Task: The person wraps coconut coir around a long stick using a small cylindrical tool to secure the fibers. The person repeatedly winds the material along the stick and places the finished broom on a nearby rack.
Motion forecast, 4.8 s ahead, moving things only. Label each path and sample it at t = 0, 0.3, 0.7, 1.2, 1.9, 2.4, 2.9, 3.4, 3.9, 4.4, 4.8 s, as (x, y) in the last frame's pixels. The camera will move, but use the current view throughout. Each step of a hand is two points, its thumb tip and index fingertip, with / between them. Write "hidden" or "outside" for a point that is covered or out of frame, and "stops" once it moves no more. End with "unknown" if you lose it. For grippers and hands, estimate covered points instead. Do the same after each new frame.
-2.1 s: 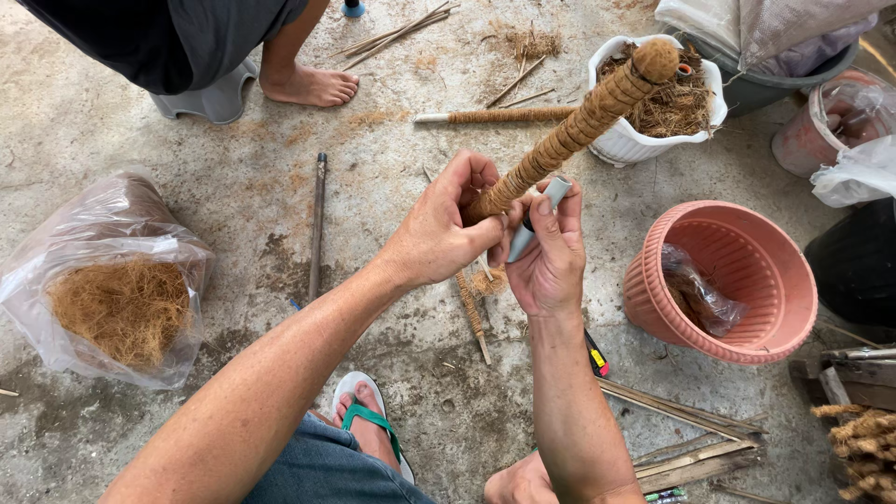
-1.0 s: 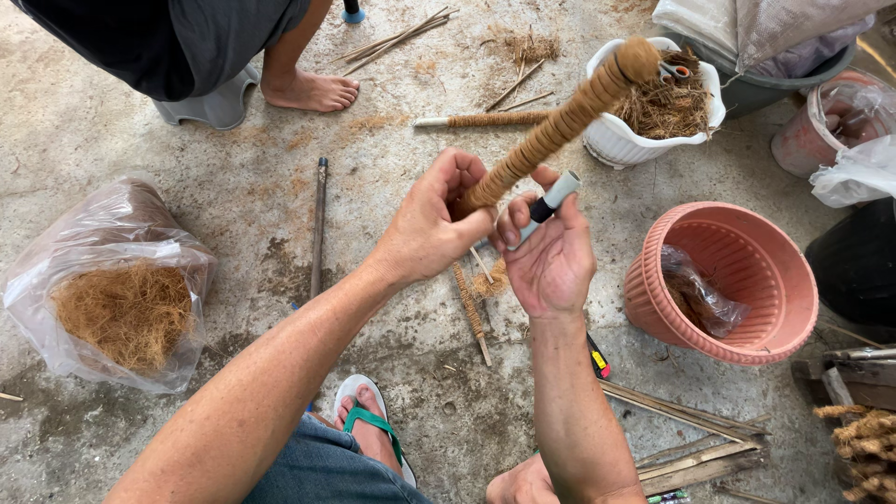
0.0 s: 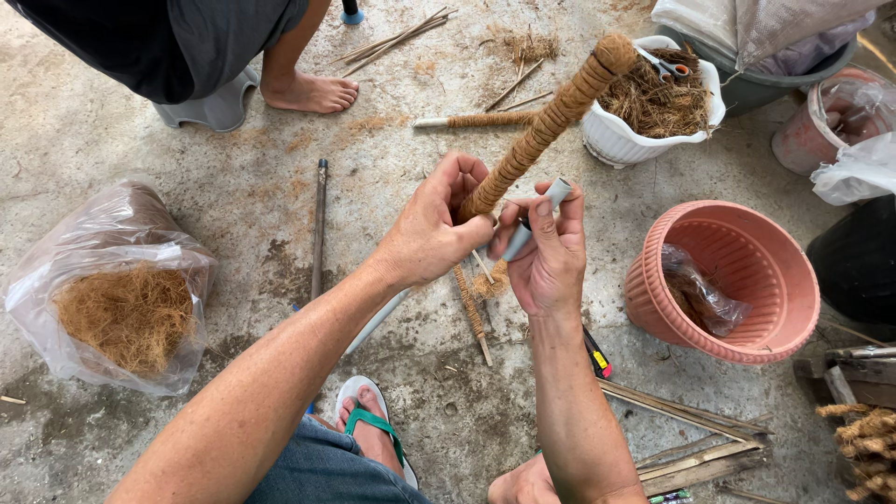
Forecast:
coir-wrapped pole: (529, 146) (531, 152) (530, 149) (521, 148) (518, 159) (518, 163) (521, 167) (510, 157) (520, 166) stops
left hand: (483, 223)/(485, 184) (489, 230)/(495, 183) (474, 215)/(492, 178) (476, 218)/(484, 175) (482, 216)/(479, 181) (487, 222)/(486, 192) (485, 223)/(484, 195) (469, 209)/(477, 180) (482, 226)/(481, 190) (481, 214)/(490, 179) (493, 221)/(492, 191)
right hand: (548, 206)/(542, 189) (573, 200)/(538, 175) (545, 205)/(537, 194) (556, 201)/(529, 183) (564, 199)/(530, 177) (565, 202)/(532, 175) (537, 213)/(536, 188) (528, 214)/(518, 183) (554, 204)/(533, 181) (532, 218)/(533, 207) (556, 207)/(529, 190)

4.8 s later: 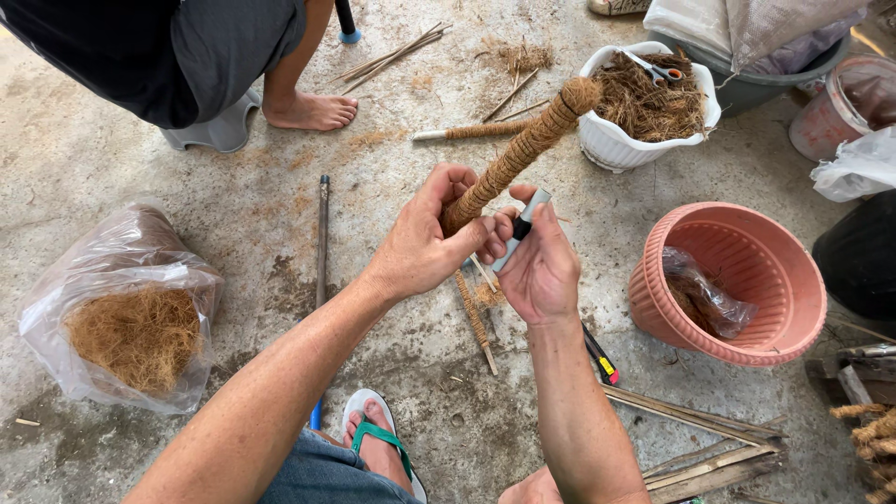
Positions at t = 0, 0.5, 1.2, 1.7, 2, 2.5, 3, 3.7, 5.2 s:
coir-wrapped pole: (505, 167) (509, 168) (511, 169) (510, 172) (509, 176) (517, 179) (526, 188) (516, 197) (500, 175)
short gray pipe spool with black thread: (521, 228) (536, 219) (534, 222) (533, 222) (528, 217) (521, 218) (522, 225) (510, 234) (502, 231)
left hand: (484, 223)/(482, 193) (475, 208)/(479, 180) (472, 225)/(482, 181) (469, 228)/(481, 184) (483, 223)/(485, 190) (484, 229)/(488, 199) (491, 242)/(487, 196) (489, 240)/(485, 213) (486, 232)/(480, 187)
right hand: (547, 205)/(519, 189) (557, 204)/(541, 174) (571, 210)/(541, 178) (545, 208)/(532, 185) (558, 200)/(529, 186) (551, 201)/(517, 204) (521, 218)/(535, 189) (516, 227)/(531, 190) (517, 222)/(512, 191)

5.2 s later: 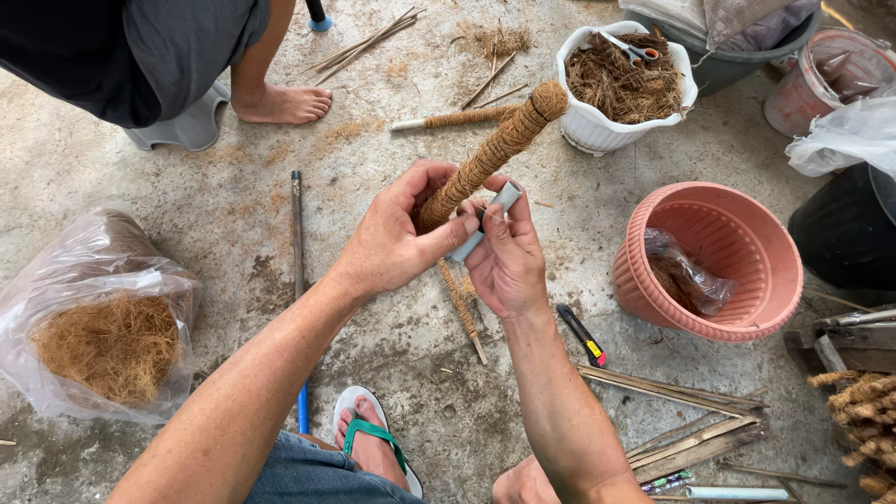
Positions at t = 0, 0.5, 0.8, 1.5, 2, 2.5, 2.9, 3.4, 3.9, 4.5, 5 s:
coir-wrapped pole: (480, 164) (478, 164) (477, 154) (484, 162) (482, 166) (498, 182) (490, 157) (500, 171) (498, 175) (504, 181) (501, 167)
short gray pipe spool with black thread: (484, 221) (502, 212) (508, 221) (510, 219) (509, 215) (522, 214) (505, 209) (523, 216) (508, 215) (510, 217) (517, 209)
left hand: (468, 223)/(460, 178) (465, 224)/(462, 184) (453, 208)/(451, 179) (452, 214)/(462, 174) (463, 214)/(465, 174) (479, 232)/(472, 189) (465, 206)/(466, 172) (474, 214)/(475, 179) (475, 217)/(476, 181) (482, 232)/(475, 183) (469, 212)/(481, 179)
right hand: (499, 211)/(493, 180) (531, 201)/(505, 179) (518, 209)/(512, 189) (528, 205)/(521, 187) (528, 205)/(513, 173) (522, 201)/(513, 200) (518, 203)/(513, 177) (532, 203)/(520, 178) (515, 218)/(515, 184) (523, 206)/(529, 183) (548, 199)/(525, 172)

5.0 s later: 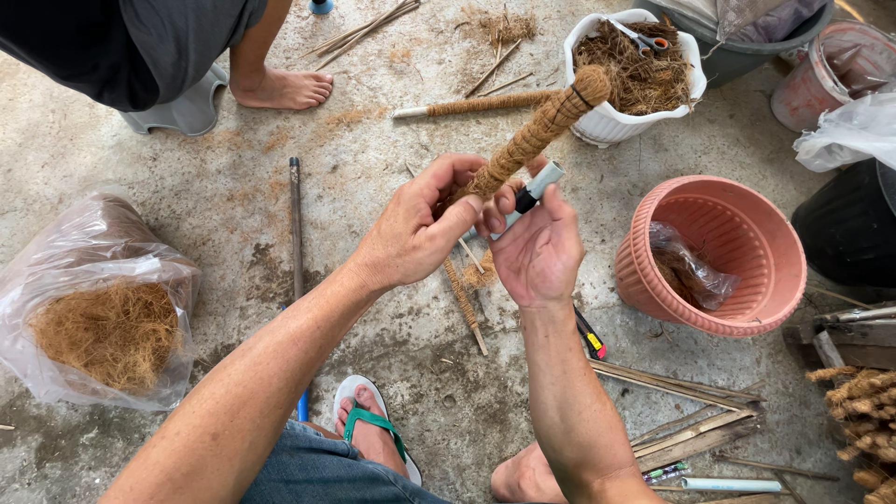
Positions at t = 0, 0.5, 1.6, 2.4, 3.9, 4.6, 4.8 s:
left hand: (475, 203)/(488, 168) (478, 201)/(487, 167) (479, 221)/(473, 171) (466, 208)/(471, 171) (474, 212)/(477, 178) (470, 207)/(475, 164) (474, 205)/(470, 169)
right hand: (557, 190)/(534, 162) (524, 200)/(530, 174) (530, 193)/(516, 172) (528, 197)/(524, 177) (534, 191)/(527, 174) (566, 189)/(525, 166) (546, 186)/(524, 167)

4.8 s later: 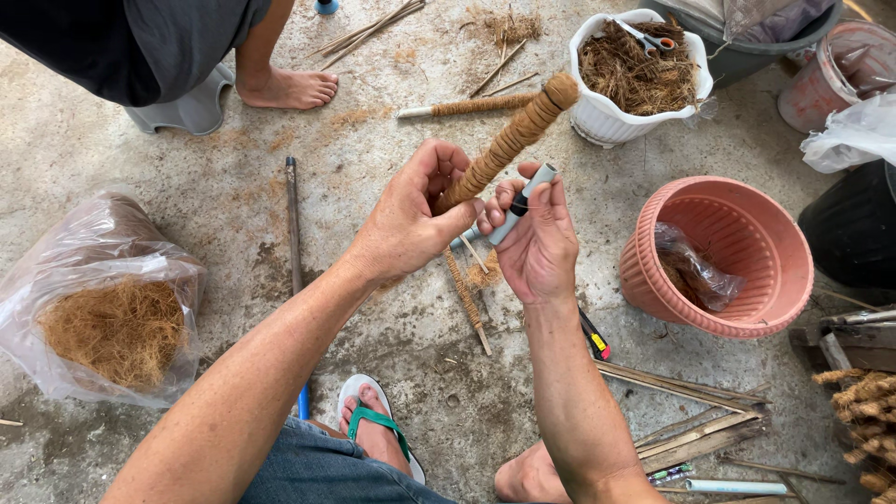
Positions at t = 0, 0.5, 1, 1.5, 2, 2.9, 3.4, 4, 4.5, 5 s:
short gray pipe spool with black thread: (521, 204) (521, 200) (518, 206) (524, 208) (528, 205) (532, 196) (536, 194) (545, 198) (530, 200) (526, 197)
left hand: (475, 204)/(472, 168) (484, 215)/(481, 169) (483, 223)/(478, 173) (481, 219)/(474, 171) (480, 214)/(475, 166) (476, 196)/(471, 163) (480, 203)/(477, 169) (475, 199)/(476, 169) (471, 199)/(472, 172) (493, 209)/(478, 180)
right hand: (548, 185)/(526, 166) (555, 183)/(525, 166) (554, 191)/(530, 170) (544, 190)/(537, 172) (542, 196)/(540, 168) (562, 179)/(530, 155) (573, 185)/(546, 160) (550, 183)/(544, 159) (551, 189)/(541, 177) (551, 186)/(538, 167)

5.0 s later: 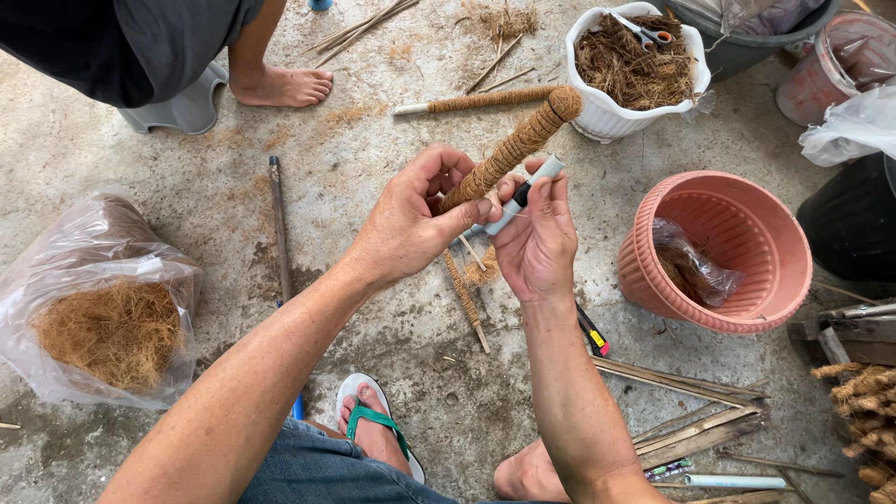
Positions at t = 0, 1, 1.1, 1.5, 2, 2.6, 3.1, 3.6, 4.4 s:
short gray pipe spool with black thread: (522, 195) (532, 198) (530, 195) (521, 201) (514, 208) (509, 213) (529, 202) (535, 202) (548, 198)
left hand: (489, 207)/(473, 178) (484, 207)/(462, 172) (483, 203)/(466, 173) (489, 207)/(489, 178) (487, 215)/(488, 184) (507, 212)/(488, 193) (502, 232)/(482, 184) (490, 209)/(477, 166) (481, 204)/(476, 164)
right hand: (547, 182)/(534, 164) (571, 185)/(534, 158) (560, 174)/(523, 156) (534, 181)/(526, 160) (521, 197)/(538, 174) (535, 193)/(527, 175) (534, 189)/(539, 172) (531, 193)/(526, 156) (551, 183)/(544, 158)

